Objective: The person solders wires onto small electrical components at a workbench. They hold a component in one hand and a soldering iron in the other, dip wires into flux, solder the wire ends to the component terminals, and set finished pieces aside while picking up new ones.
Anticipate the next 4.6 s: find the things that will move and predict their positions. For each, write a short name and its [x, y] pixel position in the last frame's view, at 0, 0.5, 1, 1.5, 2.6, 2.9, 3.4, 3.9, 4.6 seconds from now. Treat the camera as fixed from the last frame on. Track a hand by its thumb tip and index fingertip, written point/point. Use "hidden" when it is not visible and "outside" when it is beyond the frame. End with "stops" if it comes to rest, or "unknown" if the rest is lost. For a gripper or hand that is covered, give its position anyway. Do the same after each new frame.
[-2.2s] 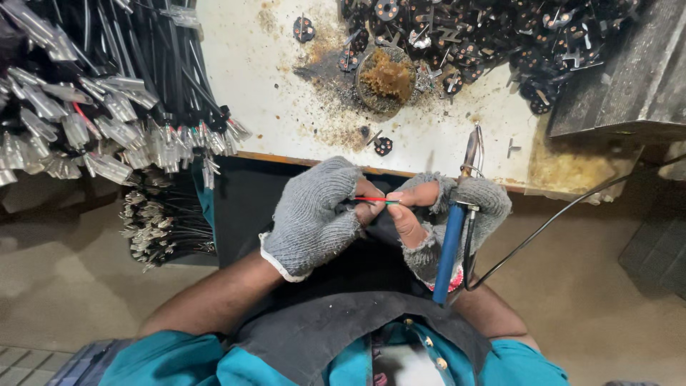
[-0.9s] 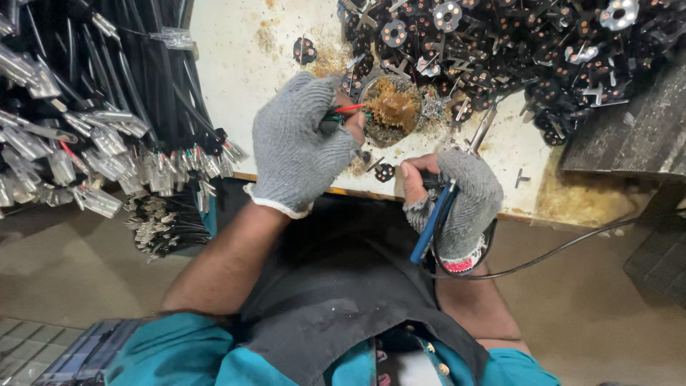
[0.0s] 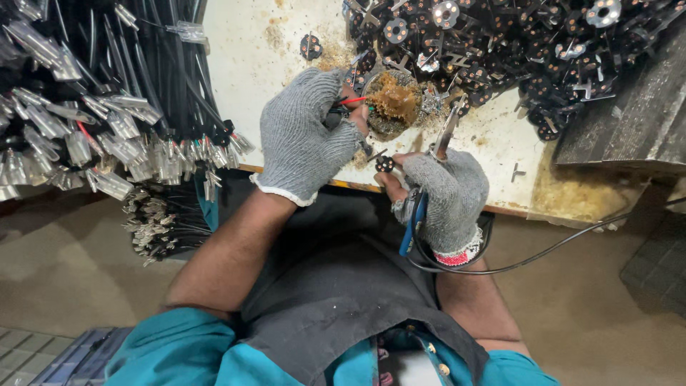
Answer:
blue-handled soldering iron: [427, 184] [409, 195] [416, 219] [402, 233] [395, 227] [398, 222] [389, 228] [388, 223] [426, 170]
black cable with red and green wires: [341, 104] [323, 110] [344, 174] [349, 172] [343, 160] [343, 156] [339, 156] [340, 157] [346, 161]
round black terminal disc: [384, 164] [362, 177] [359, 171] [354, 161] [341, 145] [339, 138] [335, 137] [335, 138] [341, 150]
left hand: [365, 110]/[350, 93] [346, 116]/[330, 99] [348, 179]/[345, 170] [349, 177]/[340, 165] [342, 167]/[333, 154] [342, 162]/[333, 149] [339, 165]/[330, 150] [340, 164]/[333, 147] [346, 169]/[337, 153]
right hand: [382, 178]/[398, 163] [364, 178]/[388, 170] [383, 244]/[408, 186] [381, 219]/[385, 207] [376, 213]/[375, 198] [381, 207]/[384, 193] [372, 220]/[372, 214] [364, 215]/[373, 201] [380, 170]/[418, 145]

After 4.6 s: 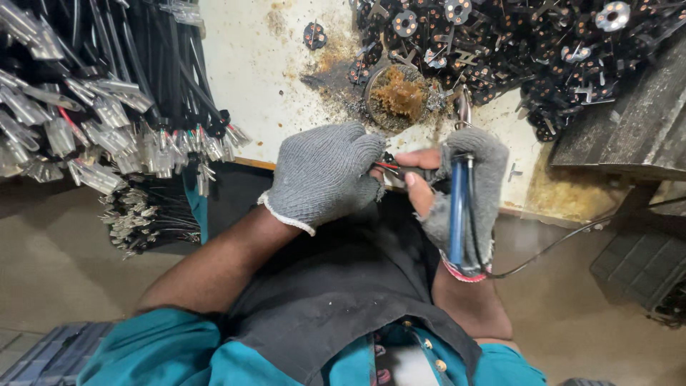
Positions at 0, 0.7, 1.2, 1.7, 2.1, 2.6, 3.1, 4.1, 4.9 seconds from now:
blue-handled soldering iron: [461, 177] [451, 178] [457, 189] [460, 192] [456, 191] [455, 212] [458, 175] [450, 179] [451, 187]
black cable with red and green wires: [379, 165] [378, 165] [362, 190] [362, 186] [368, 190] [369, 199] [342, 97] [345, 102] [334, 199]
round black terminal disc: [387, 159] [386, 157] [376, 153] [388, 161] [390, 166] [379, 159] [367, 54] [373, 55] [372, 172]
left hand: [378, 173]/[370, 156] [380, 172]/[373, 155] [382, 195]/[374, 181] [380, 195]/[376, 181] [380, 203]/[376, 191] [386, 210]/[378, 205] [369, 106]/[354, 100] [371, 105]/[357, 102] [353, 223]/[338, 210]
right hand: [413, 175]/[455, 152] [396, 169]/[409, 158] [403, 195]/[448, 175] [391, 194]/[416, 179] [396, 195]/[430, 177] [402, 204]/[432, 191] [415, 153]/[419, 146] [409, 155]/[413, 153] [410, 163]/[419, 156]

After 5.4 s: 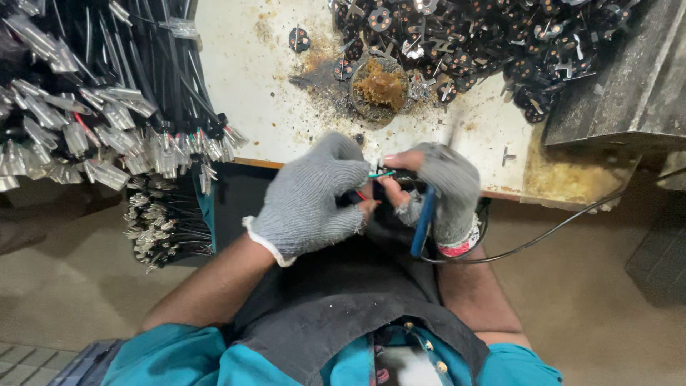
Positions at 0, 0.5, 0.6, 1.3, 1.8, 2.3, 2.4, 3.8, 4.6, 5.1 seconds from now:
blue-handled soldering iron: [432, 189] [412, 170] [411, 169] [407, 169] [411, 214] [402, 216] [401, 216] [407, 220] [496, 117] [498, 104]
black cable with red and green wires: [354, 193] [346, 163] [345, 163] [348, 163] [353, 159] [357, 149] [357, 149] stops
round black terminal disc: [383, 169] [365, 152] [365, 150] [367, 149] [368, 151] [364, 147] [364, 147] [368, 147] stops
left hand: [367, 217]/[357, 201] [355, 167]/[347, 157] [356, 168]/[349, 155] [358, 159]/[354, 151] [360, 158]/[354, 150] [360, 157]/[350, 149] [359, 160]/[350, 148] [360, 158]/[354, 148] stops
right hand: [387, 177]/[394, 162] [368, 171]/[378, 143] [370, 169]/[378, 144] [374, 162]/[379, 145] [378, 222]/[388, 186] [383, 209]/[379, 192] [383, 212]/[379, 195] [385, 212]/[380, 200] [436, 104]/[495, 80] [445, 88]/[497, 63]

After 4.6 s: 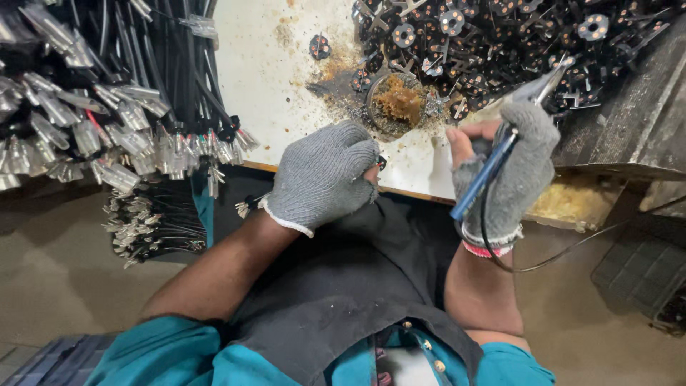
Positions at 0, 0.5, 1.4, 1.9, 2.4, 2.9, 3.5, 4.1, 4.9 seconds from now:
blue-handled soldering iron: [508, 142] [513, 131] [594, 65] [429, 174] [487, 181] [481, 186] [528, 112] [463, 176] [423, 189]
black cable with red and green wires: [371, 167] [372, 167] [369, 167] [374, 165] [367, 187] hidden hidden hidden hidden
round black terminal disc: [381, 163] [382, 163] [381, 164] [383, 164] [433, 159] hidden hidden hidden hidden
left hand: [373, 168]/[369, 159] [372, 168]/[368, 161] [369, 167]/[365, 159] [362, 170]/[358, 159] [332, 194]/[335, 178] [490, 107]/[544, 7] [380, 198]/[375, 177] [372, 196]/[384, 180] [352, 155]/[357, 137]
right hand: [450, 123]/[510, 106] [461, 109]/[518, 93] [513, 59]/[604, 12] [395, 163]/[417, 146] [430, 160]/[484, 147] [433, 164]/[485, 157] [484, 86]/[528, 72] [394, 181]/[423, 170] [406, 167]/[402, 151]

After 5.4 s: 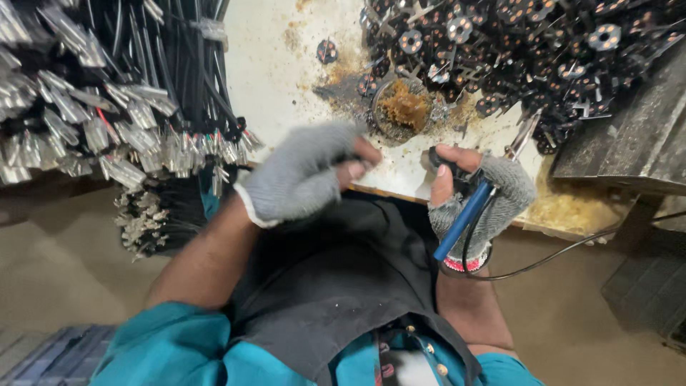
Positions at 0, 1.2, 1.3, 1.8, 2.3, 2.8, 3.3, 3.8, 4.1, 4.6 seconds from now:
blue-handled soldering iron: [485, 189] [441, 184] [440, 183] [440, 186] [488, 221] [450, 240] [452, 257] [462, 252] [465, 230] [464, 233]
round black terminal disc: [437, 158] [398, 166] [400, 166] [399, 170] stops
left hand: [359, 175]/[371, 163] [234, 99]/[203, 50] [235, 101]/[205, 49] [224, 77]/[198, 40] [313, 226]/[316, 226] [375, 241]/[374, 222] [369, 230]/[375, 223] [383, 236]/[377, 227] [385, 227]/[375, 209] [378, 233]/[376, 214]
right hand: [442, 168]/[482, 170] [394, 169]/[413, 167] [394, 170]/[411, 168] [394, 171]/[411, 171] [423, 209]/[435, 195] [385, 229]/[389, 224] [392, 233]/[398, 227] [396, 244]/[402, 235] [397, 236]/[413, 212] [399, 221]/[404, 216]

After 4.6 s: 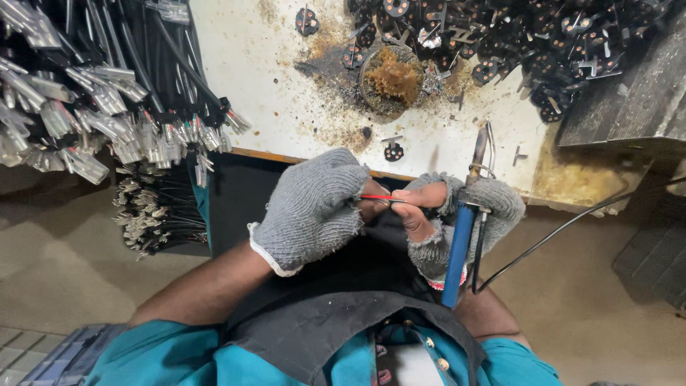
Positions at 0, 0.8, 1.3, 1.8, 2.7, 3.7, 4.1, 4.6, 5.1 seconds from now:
blue-handled soldering iron: [467, 210] [452, 168] [442, 170] [430, 172] [446, 219] [443, 218] [443, 220] [426, 224] [426, 223]
black cable with red and green wires: [363, 198] [337, 90] [340, 95] [344, 89] [375, 158] [376, 154] [379, 158] [384, 156] [385, 157]
left hand: [376, 214]/[372, 194] [365, 97]/[347, 85] [362, 100]/[347, 90] [363, 99]/[350, 65] [377, 165]/[374, 154] [377, 162]/[378, 148] [381, 164]/[378, 153] [383, 164]/[380, 145] [383, 167]/[379, 147]
right hand: [398, 202]/[404, 196] [413, 142]/[418, 146] [392, 156]/[408, 142] [379, 160]/[401, 141] [420, 207]/[426, 194] [419, 206]/[422, 192] [418, 208]/[421, 193] [413, 197]/[420, 199] [403, 216]/[403, 204]

